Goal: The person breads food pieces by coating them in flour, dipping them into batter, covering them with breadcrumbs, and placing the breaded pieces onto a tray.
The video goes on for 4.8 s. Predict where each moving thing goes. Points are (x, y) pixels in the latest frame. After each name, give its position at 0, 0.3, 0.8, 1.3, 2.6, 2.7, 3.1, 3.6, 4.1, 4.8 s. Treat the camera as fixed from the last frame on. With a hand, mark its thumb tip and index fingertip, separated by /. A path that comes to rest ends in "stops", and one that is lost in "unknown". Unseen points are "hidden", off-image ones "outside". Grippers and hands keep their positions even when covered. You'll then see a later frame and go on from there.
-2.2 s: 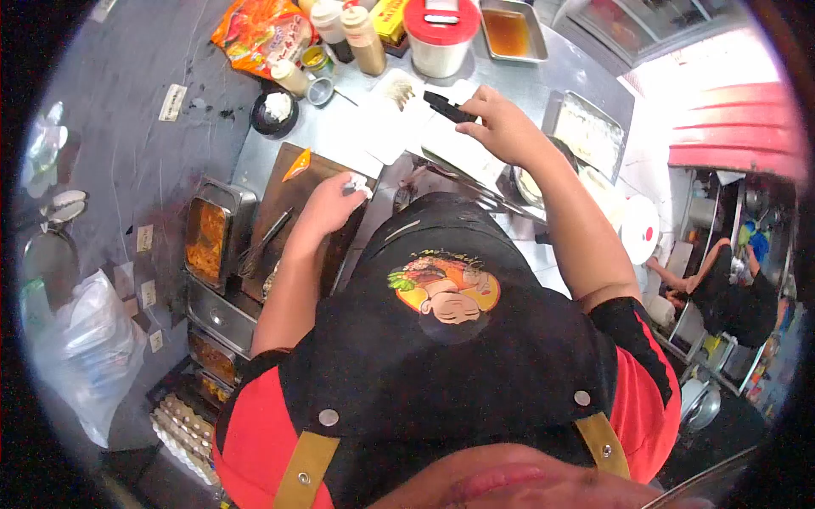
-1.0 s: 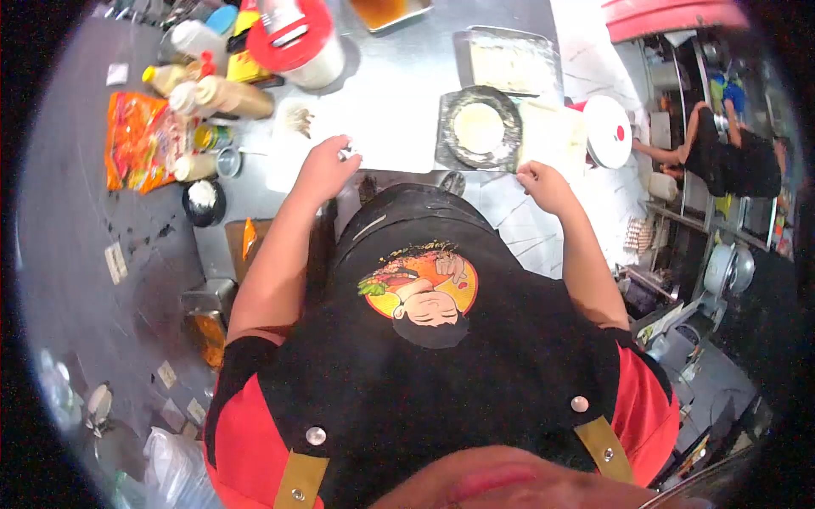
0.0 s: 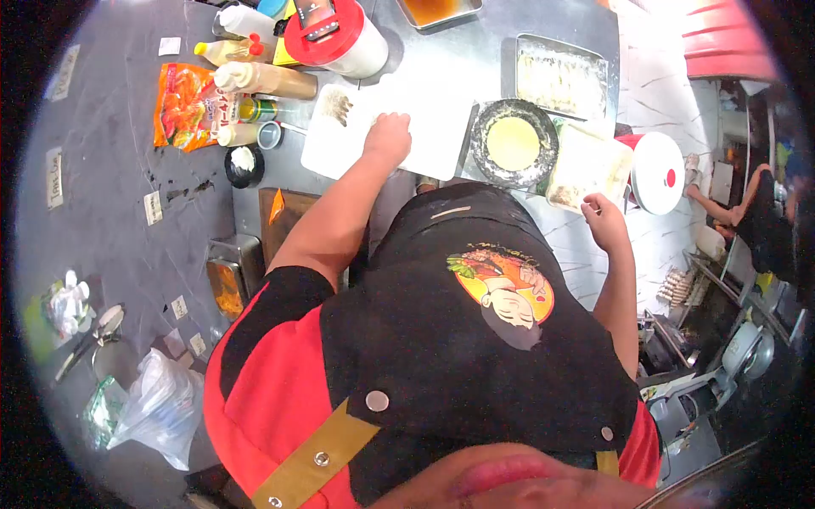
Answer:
coated shrimp: hidden hidden hidden (511, 143) (551, 142) (556, 147) (595, 179) (589, 182) (584, 186) (579, 187)
left hand: (405, 132)/(402, 128) (401, 138)/(399, 133) (417, 125)/(414, 112) (500, 141)/(501, 133) (540, 146)/(534, 132) (550, 150)/(543, 135) (587, 173)/(586, 163) (536, 156)/(532, 137) (447, 150)/(442, 138) (441, 149)/(436, 136)
right hand: (585, 207)/(587, 201) (562, 199)/(566, 194) (573, 209)/(576, 207) (588, 201)/(586, 197) (563, 175)/(567, 159) (565, 171)/(567, 155) (623, 185)/(630, 177) (577, 183)/(596, 155) (588, 171)/(580, 163) (555, 175)/(576, 161)

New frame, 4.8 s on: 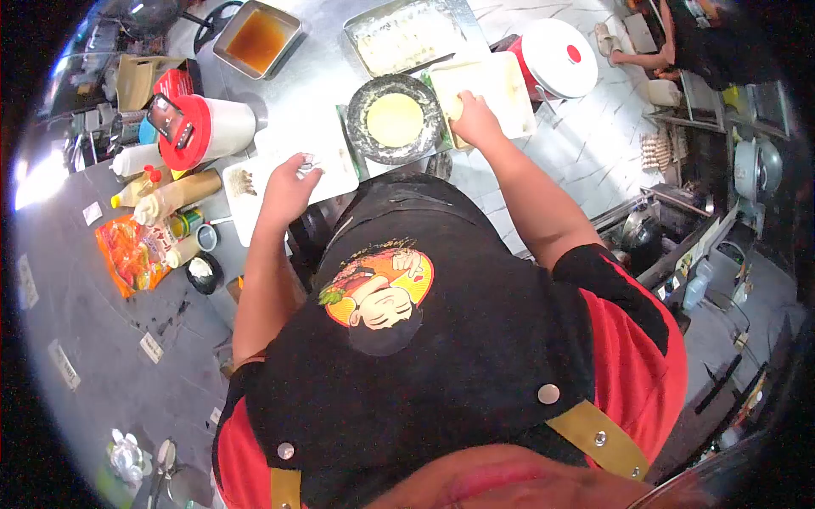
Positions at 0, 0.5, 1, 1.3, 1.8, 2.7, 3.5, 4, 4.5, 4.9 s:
coated shrimp: (476, 118) (473, 121) (473, 120) (473, 120) (474, 117) (475, 111) (473, 105) (472, 100) (443, 35) (428, 29)
left hand: (317, 171)/(311, 161) (318, 180)/(309, 170) (319, 176)/(313, 168) (313, 178)/(305, 171) (310, 174)/(302, 167) (312, 165)/(305, 157) (306, 173)/(300, 166) (282, 189)/(278, 179) (288, 184)/(281, 177) (312, 201)/(304, 197)
right hand: (450, 122)/(463, 97) (459, 102)/(458, 104) (454, 123)/(458, 97) (464, 102)/(460, 98) (466, 101)/(475, 90) (464, 87)/(468, 94) (453, 92)/(462, 88) (474, 92)/(480, 93) (441, 16)/(447, 18) (415, 14)/(420, 15)

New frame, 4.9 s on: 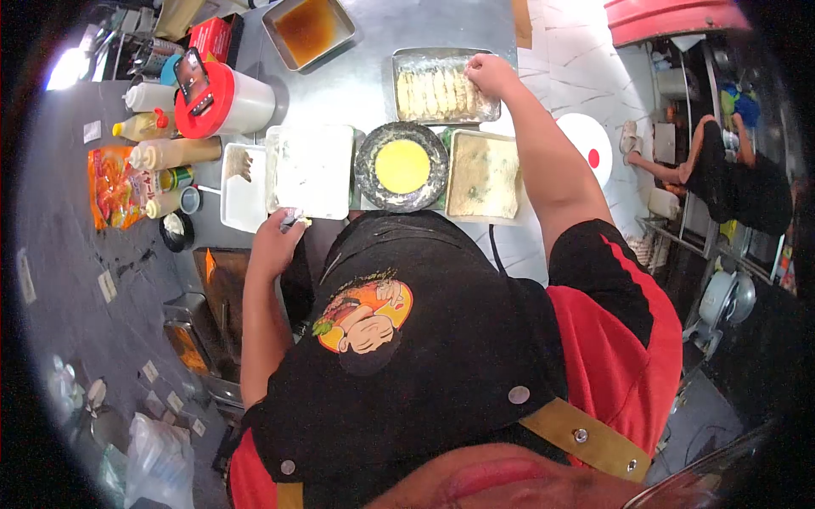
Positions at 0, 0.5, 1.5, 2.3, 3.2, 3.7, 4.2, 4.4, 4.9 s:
coated shrimp: hidden hidden (357, 178) hidden (392, 164) (418, 172) (461, 177) (467, 181) (478, 188)
left hand: (301, 223)/(295, 213) (291, 204)/(281, 197) (329, 194)/(330, 178) (388, 165)/(388, 161) (403, 179)/(394, 163) (436, 183)/(429, 166) (471, 185)/(470, 169) (446, 183)/(439, 163) (373, 202)/(364, 186)
right hand: (465, 71)/(470, 73) (485, 123)/(486, 128) (483, 210)/(482, 207) (473, 179)/(469, 153) (462, 194)/(459, 179) (507, 172)/(508, 160) (500, 180)/(504, 165) (482, 199)/(483, 166) (475, 183)/(471, 172)

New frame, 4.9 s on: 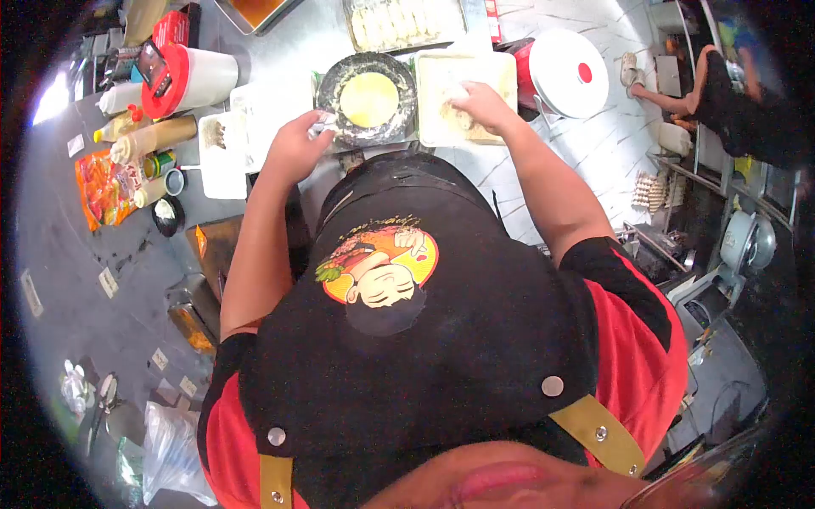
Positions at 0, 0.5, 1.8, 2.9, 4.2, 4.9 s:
left hand: (330, 133)/(322, 120) (282, 142)/(280, 132) (292, 147)/(288, 137) (256, 153)/(253, 145) (281, 140)/(277, 134) (263, 139)/(261, 132)
right hand: (449, 103)/(444, 93) (451, 92)/(456, 87) (456, 89)/(456, 89) (449, 92)/(443, 92) (441, 88)/(444, 94) (449, 93)/(458, 96)

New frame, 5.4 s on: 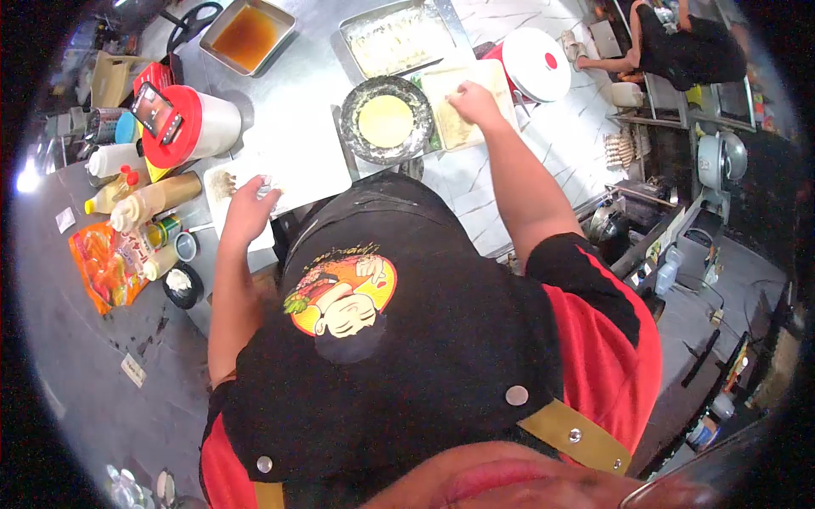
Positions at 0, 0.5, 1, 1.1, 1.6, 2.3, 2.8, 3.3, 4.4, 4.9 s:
coated shrimp: hidden hidden (458, 61) (448, 46) (432, 35) stops
left hand: (277, 191)/(268, 182) (261, 204)/(256, 197) (267, 192)/(260, 186) (270, 193)/(262, 185) (313, 186)/(301, 186) (343, 166)/(323, 163) (340, 190)/(315, 185) (333, 200)/(320, 201) (260, 217)/(249, 220) (234, 199)/(226, 205)
right hand: (451, 99)/(459, 95) (463, 96)/(464, 98) (459, 39)/(456, 39) (444, 27)/(441, 28) (428, 25)/(425, 21) (469, 111)/(468, 107) (473, 109)/(480, 107) (621, 132)/(619, 126) (473, 123)/(469, 114) (444, 155)/(445, 146)

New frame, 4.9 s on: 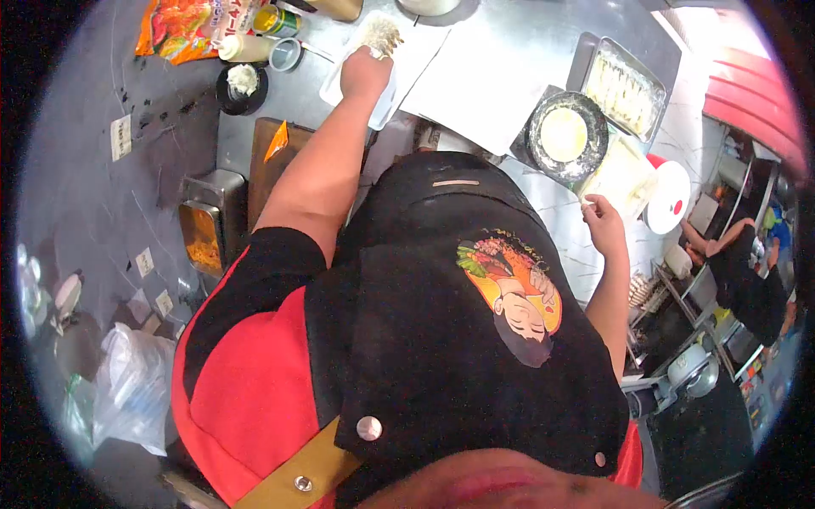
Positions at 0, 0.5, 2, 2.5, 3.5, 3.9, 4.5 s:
raw peeled shrimp: (377, 41) (371, 38) (465, 101) (500, 100) (488, 113) (504, 116) hidden
left hand: (387, 59)/(369, 56) (379, 57)/(362, 52) (462, 97)/(458, 91) (478, 111)/(479, 81) (481, 130)/(487, 104) (493, 135)/(505, 113) (499, 120)/(493, 101)
right hand: (585, 207)/(588, 200) (565, 216)/(570, 209) (601, 224)/(604, 215) (591, 221)/(596, 210) stops

